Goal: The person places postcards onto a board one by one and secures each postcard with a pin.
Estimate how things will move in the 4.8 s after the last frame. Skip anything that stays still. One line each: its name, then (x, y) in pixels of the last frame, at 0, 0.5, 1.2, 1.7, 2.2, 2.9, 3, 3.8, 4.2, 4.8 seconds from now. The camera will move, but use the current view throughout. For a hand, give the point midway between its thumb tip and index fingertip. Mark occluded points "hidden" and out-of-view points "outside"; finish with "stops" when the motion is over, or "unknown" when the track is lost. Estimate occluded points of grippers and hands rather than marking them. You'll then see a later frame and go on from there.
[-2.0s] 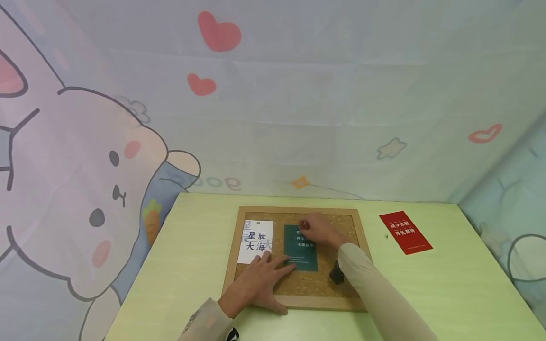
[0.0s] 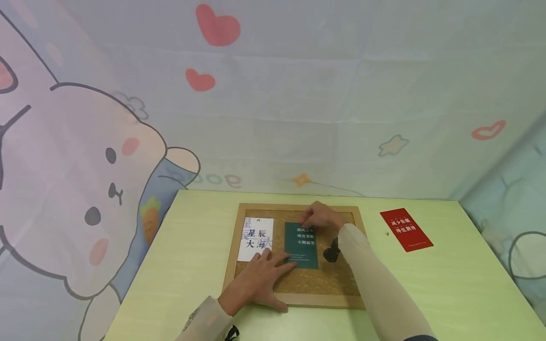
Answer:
right hand: (298, 221) (296, 220) (301, 219) (301, 218) (299, 220) (297, 221) (298, 222) (320, 207) (355, 207) (394, 223)

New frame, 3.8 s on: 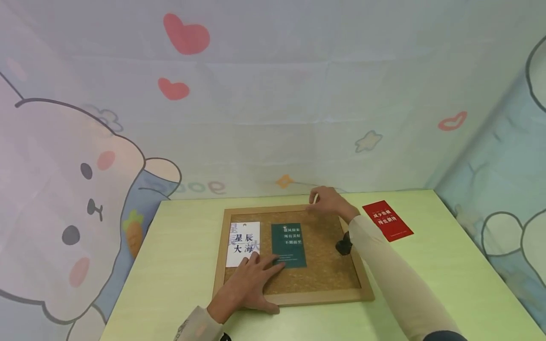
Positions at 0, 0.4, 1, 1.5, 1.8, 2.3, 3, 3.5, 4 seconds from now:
red postcard: (388, 221) (388, 221) (387, 221) (387, 223) (389, 225) (391, 223) (395, 221) (392, 214) (373, 212)
right hand: (305, 205) (339, 204) (376, 215) (387, 224) (387, 225) (388, 220) (388, 215) (385, 207) (366, 206)

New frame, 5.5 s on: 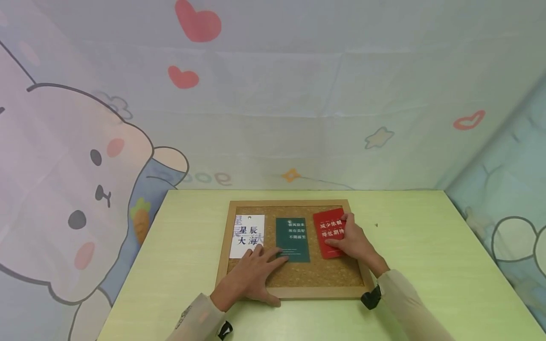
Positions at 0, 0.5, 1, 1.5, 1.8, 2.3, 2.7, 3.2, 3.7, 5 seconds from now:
small push pin: (377, 225) (377, 225) (377, 225) (377, 225) (377, 225) (377, 225) (377, 225) (377, 225) (377, 225) (355, 217)
left hand: (283, 273) (284, 272) (295, 269) (307, 268) (311, 270) stops
right hand: (328, 225) (324, 226) (324, 227) (324, 229) (323, 230) (324, 230) (324, 230) (344, 221) (370, 221) (349, 215)

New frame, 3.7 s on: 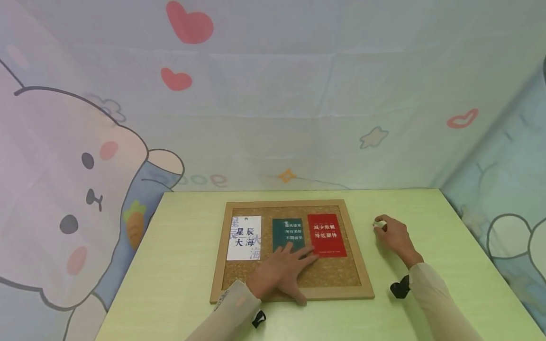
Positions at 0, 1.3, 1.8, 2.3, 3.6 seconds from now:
small push pin: (374, 224) (352, 217) (328, 213) (323, 216) hidden
right hand: (366, 221) (346, 215) (323, 212) (318, 213) unknown

